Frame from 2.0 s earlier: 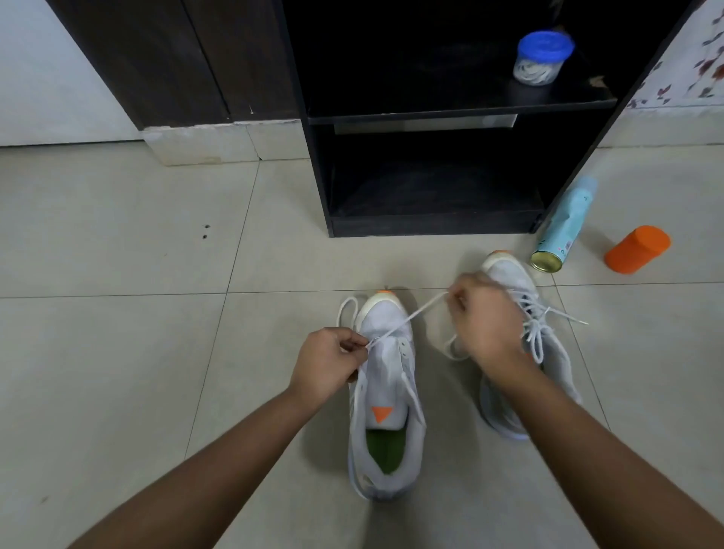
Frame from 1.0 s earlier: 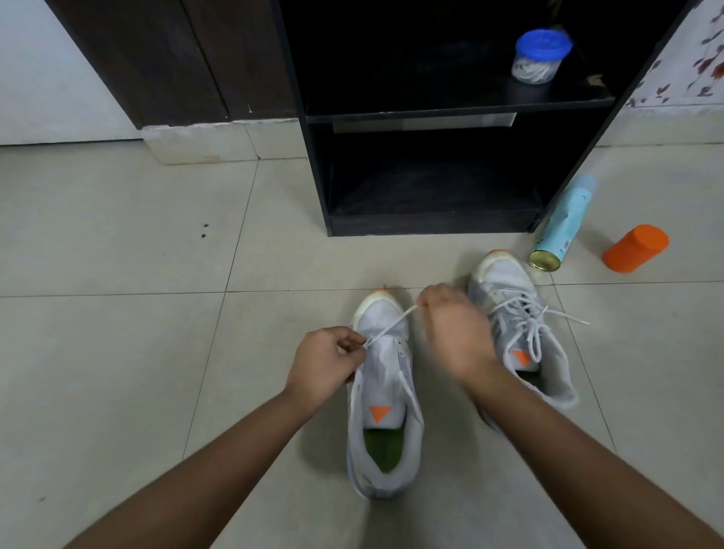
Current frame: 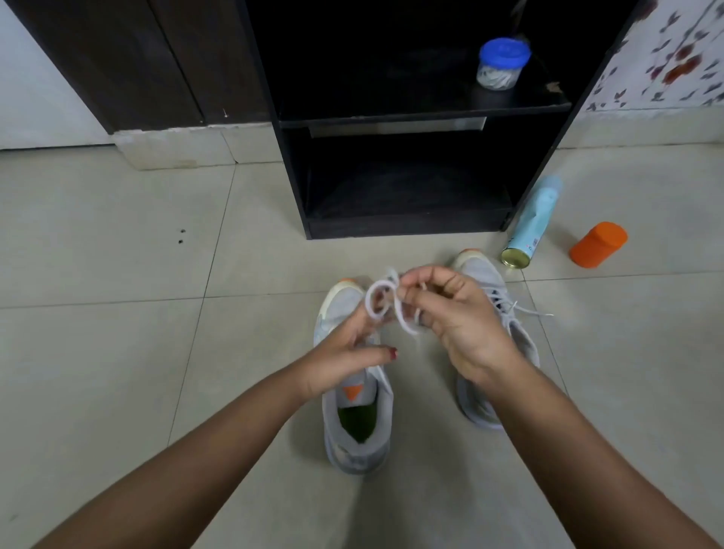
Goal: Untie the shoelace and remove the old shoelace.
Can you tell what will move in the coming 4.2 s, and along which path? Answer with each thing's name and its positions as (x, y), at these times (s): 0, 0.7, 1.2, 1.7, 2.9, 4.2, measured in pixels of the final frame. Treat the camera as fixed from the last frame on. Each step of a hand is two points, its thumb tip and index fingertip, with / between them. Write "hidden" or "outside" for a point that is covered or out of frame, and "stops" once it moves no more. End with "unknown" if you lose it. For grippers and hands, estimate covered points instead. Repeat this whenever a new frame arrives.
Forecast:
white sneaker with orange accents: (353, 381) (353, 381) (353, 381) (349, 385) (361, 335) (348, 336)
white sneaker with orange accents: (500, 340) (500, 340) (500, 340) (500, 340) (486, 348) (454, 365)
white shoelace: (391, 299) (430, 305) (384, 329) (208, 367) (221, 347) (221, 347)
white shoelace: (503, 306) (503, 306) (503, 306) (503, 306) (503, 306) (465, 333)
left hand: (395, 352)/(405, 297) (344, 293)/(334, 312) (376, 332)/(387, 319) (168, 361)/(155, 363) (415, 394)/(426, 364) (456, 348)/(453, 351)
right hand: (399, 296)/(399, 288) (490, 283)/(485, 264) (373, 316)/(365, 304) (361, 363)/(374, 352) (503, 351)/(498, 316) (488, 320)/(482, 298)

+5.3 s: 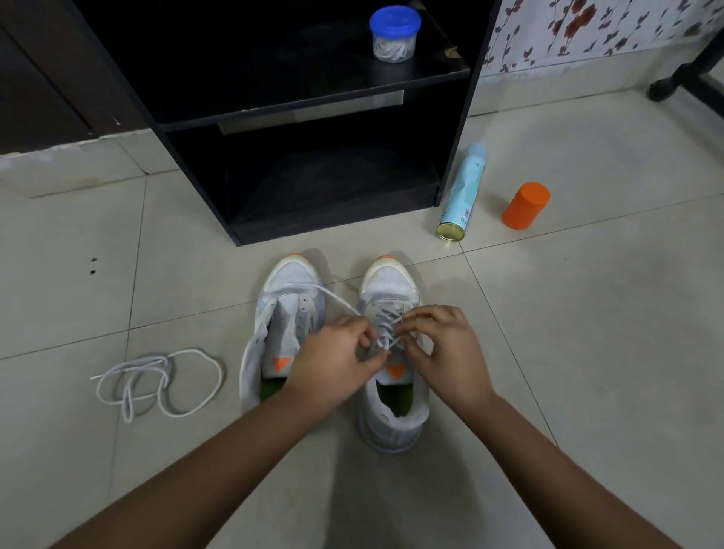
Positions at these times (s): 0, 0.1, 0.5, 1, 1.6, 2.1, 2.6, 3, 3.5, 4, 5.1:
white shoelace: (384, 329) (383, 331) (381, 330) (378, 335) (388, 326) (382, 327) (402, 327) (412, 330) (409, 330) (407, 327) (377, 317)
left hand: (387, 347)/(376, 340) (383, 342)/(377, 344) (362, 348)/(365, 350) (363, 346)/(371, 336) (368, 341)/(371, 344) (363, 339)/(366, 345) (373, 339)/(383, 326) (399, 335)/(391, 337) (401, 342)/(397, 343) (391, 332)/(391, 335) (368, 333)/(368, 335)
right hand: (405, 338)/(396, 328) (402, 341)/(394, 333) (403, 330)/(405, 334) (386, 352)/(388, 347) (397, 340)/(397, 312) (384, 348)/(393, 351) (451, 277)/(471, 257) (410, 349)/(420, 342) (418, 343)/(422, 346) (422, 344)/(424, 348) (388, 330)/(394, 330)

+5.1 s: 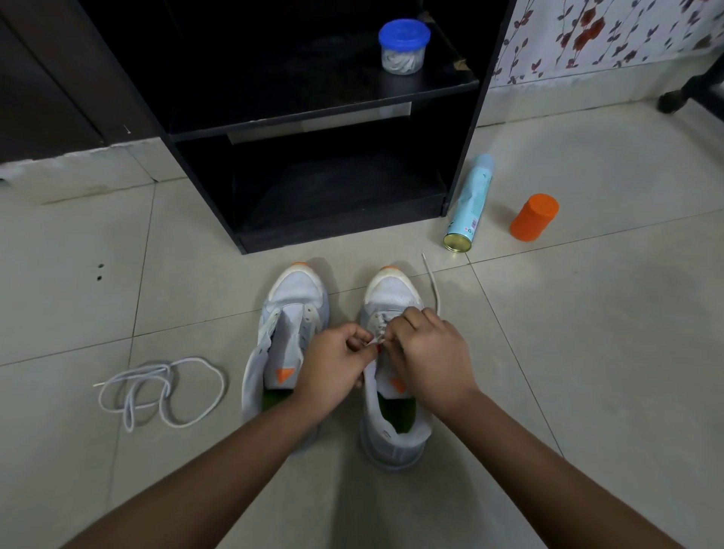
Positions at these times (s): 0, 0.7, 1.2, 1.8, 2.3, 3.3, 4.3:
white shoelace: (382, 329) (376, 331) (402, 331) (415, 331) (421, 333) (405, 330) (382, 328)
left hand: (373, 345)/(373, 347) (370, 344)/(365, 346) (372, 343)/(367, 347) (374, 345)/(373, 336) (399, 354)/(393, 349) (387, 326)/(391, 306) (377, 337)/(372, 342)
right hand: (393, 343)/(399, 343) (387, 340)/(381, 333) (444, 309)/(444, 288) (444, 280)/(450, 267) (416, 351)/(422, 359) (419, 350)/(425, 359) (390, 338)/(382, 332)

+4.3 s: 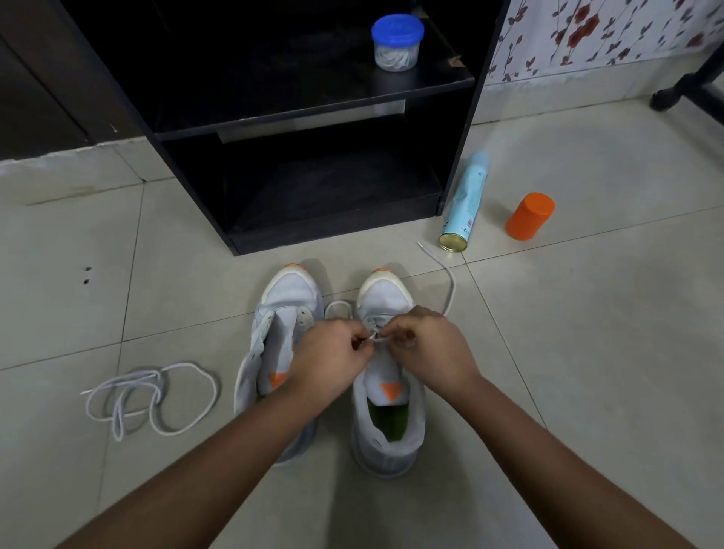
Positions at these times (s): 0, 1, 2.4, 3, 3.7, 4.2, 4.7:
white shoelace: (378, 331) (388, 328) (410, 331) (414, 332) (407, 331) stops
left hand: (373, 340)/(368, 345) (362, 344)/(367, 340) (369, 342)/(374, 326) (369, 317)/(360, 322) (378, 321)/(371, 324) (396, 335)/(396, 329) (393, 337)/(402, 321)
right hand: (386, 341)/(378, 335) (421, 316)/(423, 317) (431, 316)/(442, 287) (424, 356)/(428, 369) (415, 353)/(424, 367) stops

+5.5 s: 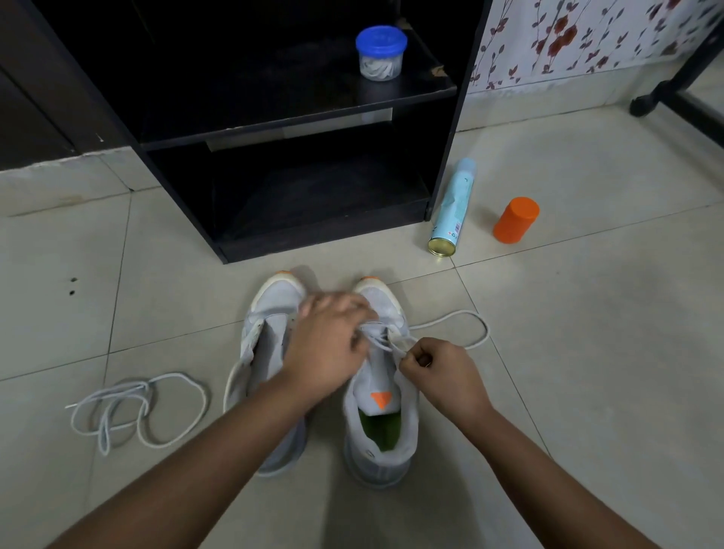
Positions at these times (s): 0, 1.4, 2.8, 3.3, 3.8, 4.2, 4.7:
white sneaker with orange accents: (379, 384) (375, 413) stops
white shoelace: (381, 332) (408, 331) (365, 353) (361, 357) (443, 324) (404, 363) (395, 379)
left hand: (359, 335)/(374, 315) (347, 378)/(356, 372) (344, 372)/(347, 369) (345, 372)/(348, 368) (358, 364)/(370, 351) (372, 354)/(384, 350) (379, 356)/(380, 356)
right hand: (401, 357)/(411, 372) (370, 390)/(374, 374) (393, 355)/(397, 352) (375, 364)/(380, 361) (403, 350)/(405, 332) (398, 373)/(410, 375) (383, 408)/(390, 372)

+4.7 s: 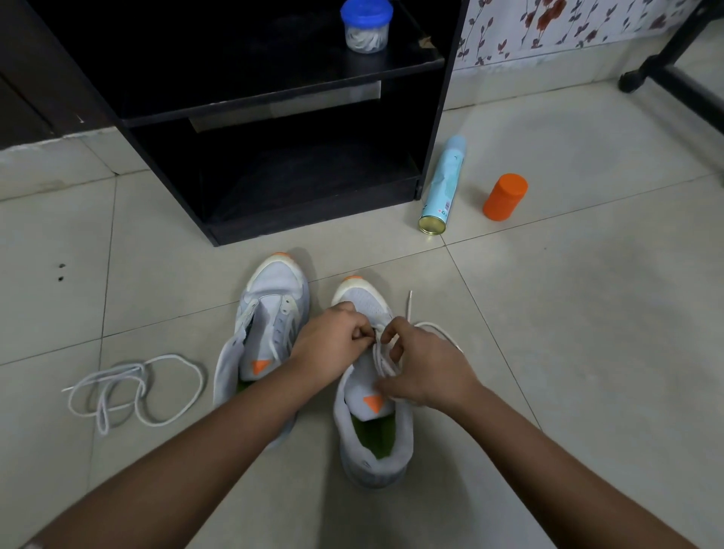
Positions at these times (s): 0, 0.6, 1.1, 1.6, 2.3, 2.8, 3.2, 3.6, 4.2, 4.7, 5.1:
white shoelace: (387, 352) (389, 359) (356, 339) (395, 372) (404, 332) (387, 325) (391, 322) (364, 327) (388, 328) (380, 333) (357, 323)
left hand: (372, 331)/(373, 331) (349, 325)/(351, 332) (359, 346)/(362, 330) (351, 336)/(361, 333) (355, 328)/(354, 330) (336, 316)/(341, 305) (369, 324)/(367, 308) (318, 303)/(325, 306) (355, 325)/(345, 325) (356, 333)/(350, 334) (318, 304)/(308, 304)
right hand: (376, 380)/(382, 345) (384, 377)/(404, 373) (362, 342)/(369, 335) (395, 343)/(389, 322) (376, 353)/(389, 365) (390, 347)/(405, 360) (374, 346)/(396, 357) (386, 342)/(405, 357) stops

